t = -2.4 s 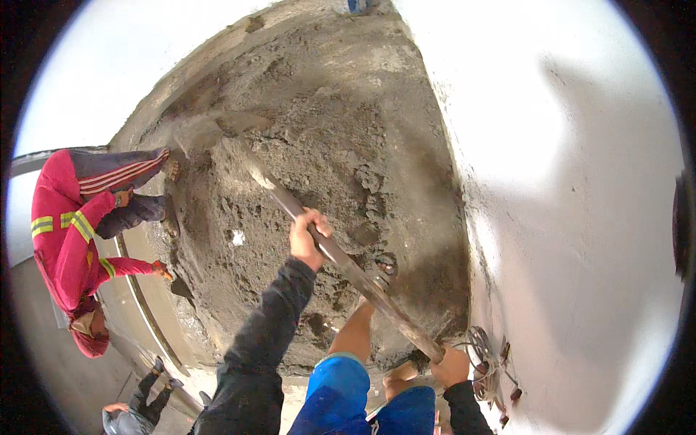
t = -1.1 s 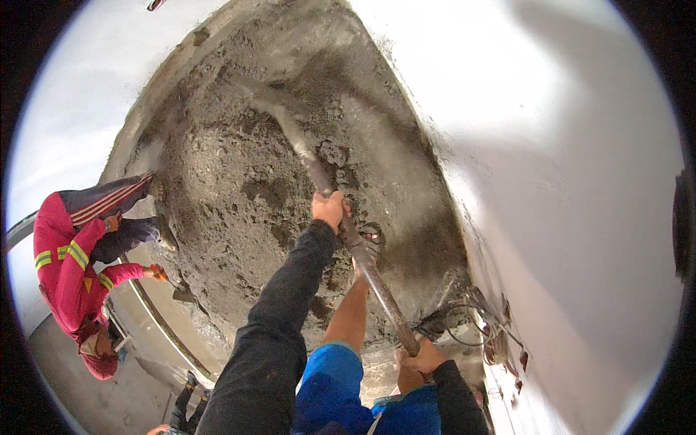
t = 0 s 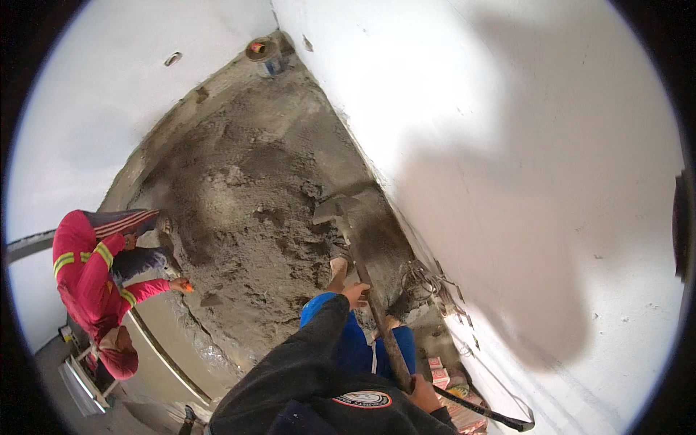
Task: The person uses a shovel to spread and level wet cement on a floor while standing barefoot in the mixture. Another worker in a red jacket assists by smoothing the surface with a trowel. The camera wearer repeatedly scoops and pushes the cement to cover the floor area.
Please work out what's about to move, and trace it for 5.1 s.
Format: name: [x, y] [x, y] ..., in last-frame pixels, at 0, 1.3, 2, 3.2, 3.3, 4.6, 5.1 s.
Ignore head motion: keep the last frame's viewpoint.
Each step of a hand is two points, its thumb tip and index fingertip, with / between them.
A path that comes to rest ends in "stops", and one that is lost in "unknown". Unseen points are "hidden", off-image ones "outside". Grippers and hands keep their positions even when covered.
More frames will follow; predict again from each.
long-handled shovel: [360, 272] [358, 324] [351, 335] [355, 402] [357, 401] [335, 420] [337, 402]
left hand: [369, 284]/[369, 286] [347, 397]/[347, 391] [350, 406]/[352, 401] [321, 431]/[323, 429] [314, 431]/[315, 428] [285, 430]/[288, 426] outside
right hand: [399, 393]/[413, 377] [436, 319]/[421, 308] [426, 329]/[416, 315] [404, 414]/[402, 410] [408, 413]/[406, 410] [355, 430]/[359, 420] [363, 414]/[375, 401]

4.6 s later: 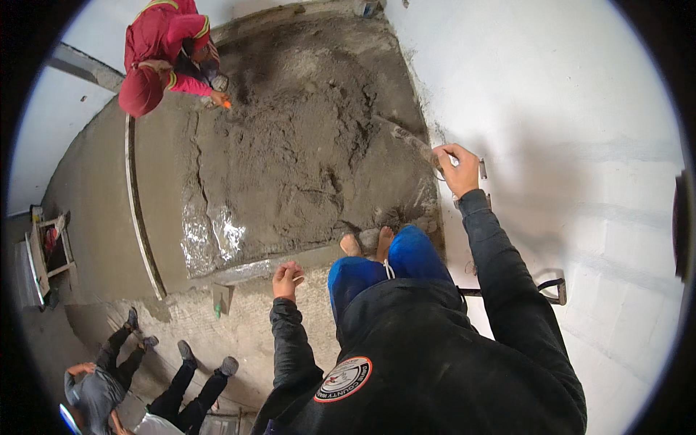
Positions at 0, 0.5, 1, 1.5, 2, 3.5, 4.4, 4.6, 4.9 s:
long-handled shovel: [422, 147] [421, 140] [421, 133] [423, 106] [422, 98] [407, 127] [387, 137] [385, 146] [380, 140]
left hand: [291, 266]/[294, 267] [310, 318]/[312, 318] [315, 289]/[317, 289] [328, 282]/[330, 282] [391, 250]/[389, 249] [404, 122]/[408, 121] [379, 138]/[381, 136] [376, 146]/[378, 145] [376, 137]/[380, 142]
right hand: [442, 154]/[442, 152] [448, 143]/[453, 144] [457, 140]/[457, 137] [489, 90]/[490, 87] [443, 89]/[441, 84] [456, 67]/[453, 61] [425, 70]/[423, 66] [428, 84]/[426, 79] [430, 70]/[429, 66]

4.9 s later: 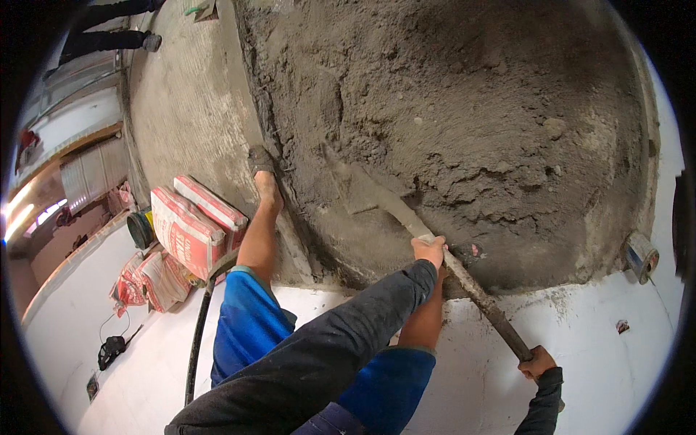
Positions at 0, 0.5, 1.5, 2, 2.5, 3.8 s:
long-handled shovel: [433, 244] [415, 271] [418, 229] [420, 252] [381, 228] [498, 335]
left hand: [439, 235]/[431, 239] [418, 253]/[412, 257] [422, 222]/[422, 226] [432, 248]/[427, 246] [372, 210]/[365, 214] [480, 282]/[501, 283]
right hand: [521, 368]/[527, 368] [512, 387]/[520, 389] [515, 320]/[524, 314] [522, 358]/[529, 351] [469, 319]/[478, 315] unknown

